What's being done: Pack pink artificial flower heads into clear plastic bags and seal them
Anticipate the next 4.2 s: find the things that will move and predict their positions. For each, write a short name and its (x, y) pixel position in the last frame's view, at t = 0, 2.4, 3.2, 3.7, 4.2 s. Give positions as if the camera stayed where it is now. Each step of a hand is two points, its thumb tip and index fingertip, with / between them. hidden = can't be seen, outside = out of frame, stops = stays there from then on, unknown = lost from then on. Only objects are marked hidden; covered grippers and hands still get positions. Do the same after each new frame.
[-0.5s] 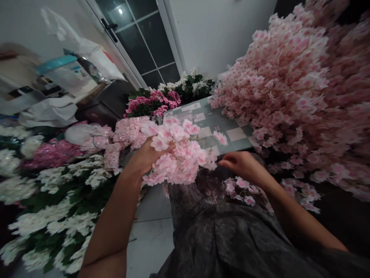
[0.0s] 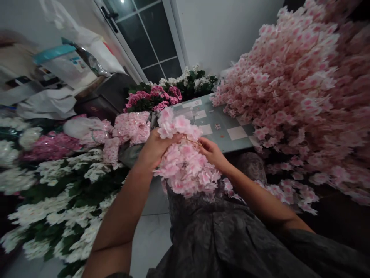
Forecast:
pink artificial flower bunch: (185, 157) (236, 138) (235, 146) (239, 128) (212, 144)
clear plastic bag: hidden (204, 144) (205, 144) (207, 143) (203, 132)
left hand: (185, 138)/(179, 135) (205, 150)/(203, 148) (199, 145)/(200, 145) (198, 146)/(200, 147) (202, 148)/(203, 149)
right hand: (193, 149)/(192, 146) (235, 143)/(231, 138) (222, 154)/(217, 155) (237, 130)/(236, 128) (210, 146)/(207, 144)

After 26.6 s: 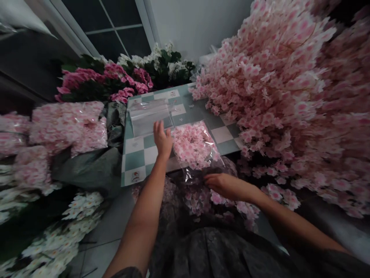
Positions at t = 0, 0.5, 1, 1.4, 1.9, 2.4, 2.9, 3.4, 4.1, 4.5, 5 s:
pink artificial flower bunch: (193, 144) (191, 145) (194, 146) (196, 149) (196, 149) (196, 149) (186, 150) (187, 152) (186, 146) stops
clear plastic bag: (195, 151) (193, 150) (197, 152) (201, 155) (201, 155) (195, 155) (189, 156) (190, 159) (189, 154) (188, 153) (188, 150)
left hand: (171, 129)/(165, 121) (194, 146)/(190, 137) (188, 147)/(185, 137) (181, 149)/(178, 140) (173, 151)/(166, 143) (176, 168)/(170, 158) (178, 174)/(172, 165) (174, 143)/(176, 137) (178, 143)/(177, 137) stops
right hand: (207, 177)/(204, 182) (195, 144)/(193, 135) (202, 144)/(199, 135) (215, 144)/(211, 138) (212, 146)/(210, 134) (213, 155)/(211, 144) (190, 143)/(187, 137) (189, 178)/(183, 172) (190, 175)/(185, 165) (185, 170)/(178, 163) (180, 161)/(178, 159)

